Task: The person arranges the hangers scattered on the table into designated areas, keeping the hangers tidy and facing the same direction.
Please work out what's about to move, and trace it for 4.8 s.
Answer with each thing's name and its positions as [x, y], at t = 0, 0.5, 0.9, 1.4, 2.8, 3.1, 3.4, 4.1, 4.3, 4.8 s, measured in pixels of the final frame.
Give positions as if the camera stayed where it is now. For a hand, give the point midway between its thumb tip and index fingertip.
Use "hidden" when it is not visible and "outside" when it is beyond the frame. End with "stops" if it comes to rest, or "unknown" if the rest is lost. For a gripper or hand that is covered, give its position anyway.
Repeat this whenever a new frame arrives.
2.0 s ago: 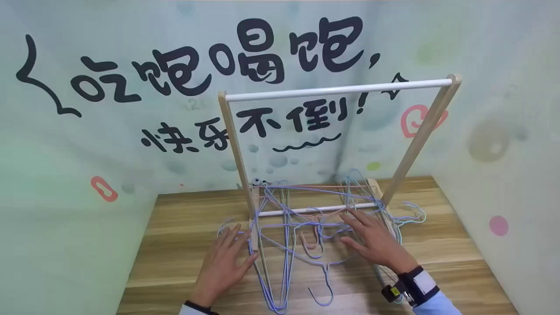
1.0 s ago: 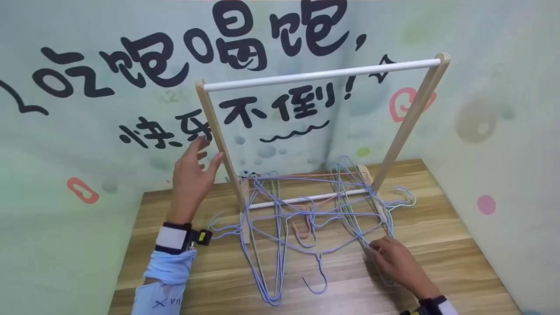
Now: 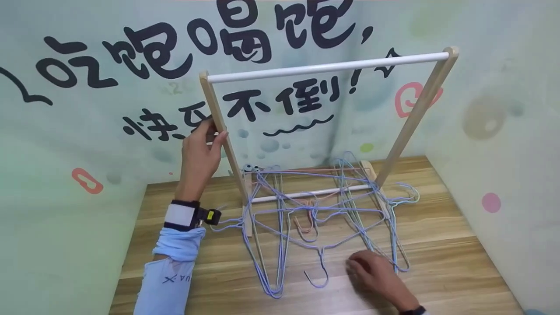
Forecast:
blue wire hanger: [267, 229] [267, 229] [267, 229] [266, 230] [312, 218] [351, 201] [368, 185] [406, 150] [408, 140] [416, 131]
right hand: [346, 256] [293, 247] [282, 247] [281, 246] [330, 238] [363, 223] [387, 203] [433, 174] [443, 164] [453, 151]

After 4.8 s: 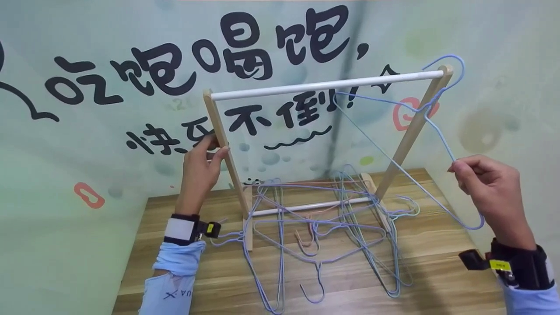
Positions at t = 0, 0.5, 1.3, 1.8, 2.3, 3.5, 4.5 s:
right hand: [451, 163] [456, 153] [457, 157] [475, 158] [474, 186] [375, 244] [368, 251]

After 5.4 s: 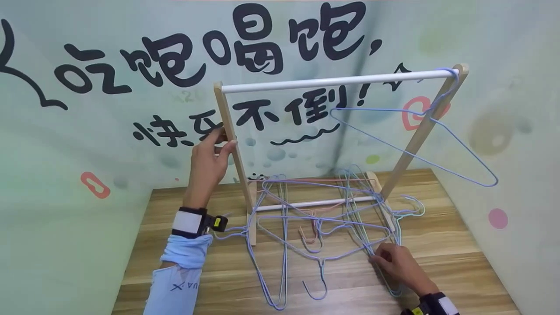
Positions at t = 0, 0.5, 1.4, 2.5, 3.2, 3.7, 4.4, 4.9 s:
blue wire hanger: [378, 223] [378, 223] [376, 222] [375, 219] [373, 214] [370, 209] [372, 202] [377, 193]
right hand: [371, 254] [372, 254] [376, 249] [383, 239] [391, 229] [399, 223] [407, 216] [415, 209]

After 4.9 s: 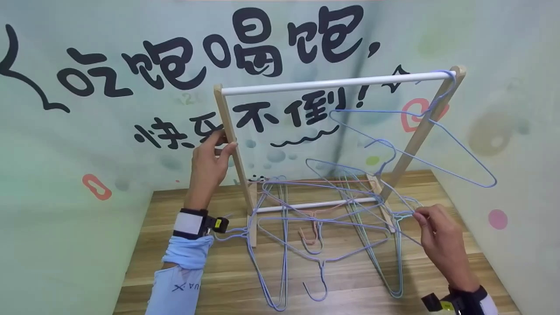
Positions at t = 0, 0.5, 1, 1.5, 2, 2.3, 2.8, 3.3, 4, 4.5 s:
blue wire hanger: [376, 194] [383, 185] [396, 172] [402, 162] [414, 148] [418, 138] [414, 141] [407, 149] [409, 149] [415, 142]
right hand: [414, 210] [422, 201] [437, 189] [448, 179] [462, 164] [465, 155] [458, 153] [453, 159] [460, 159] [450, 167]

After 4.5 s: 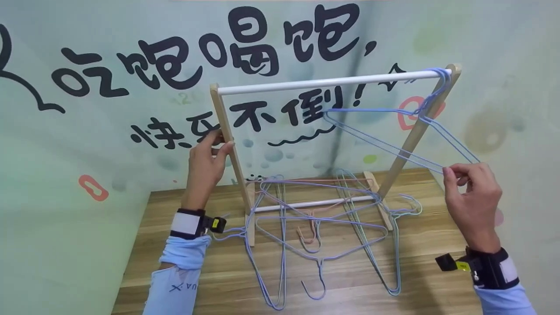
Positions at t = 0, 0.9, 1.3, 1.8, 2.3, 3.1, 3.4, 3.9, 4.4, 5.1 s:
right hand: [447, 164] [386, 194] [375, 205] [364, 221] [352, 237] [348, 245] stops

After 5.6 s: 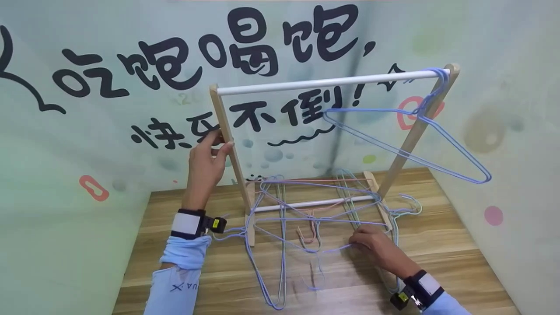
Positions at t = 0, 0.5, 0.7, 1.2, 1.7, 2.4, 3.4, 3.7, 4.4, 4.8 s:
blue wire hanger: [318, 237] [318, 234] [318, 232] [319, 224] [326, 223] [340, 208] [360, 182] [369, 173] [395, 149] [403, 142]
right hand: [349, 239] [349, 233] [349, 230] [354, 219] [360, 212] [371, 203] [400, 183] [410, 173] [439, 152] [449, 145]

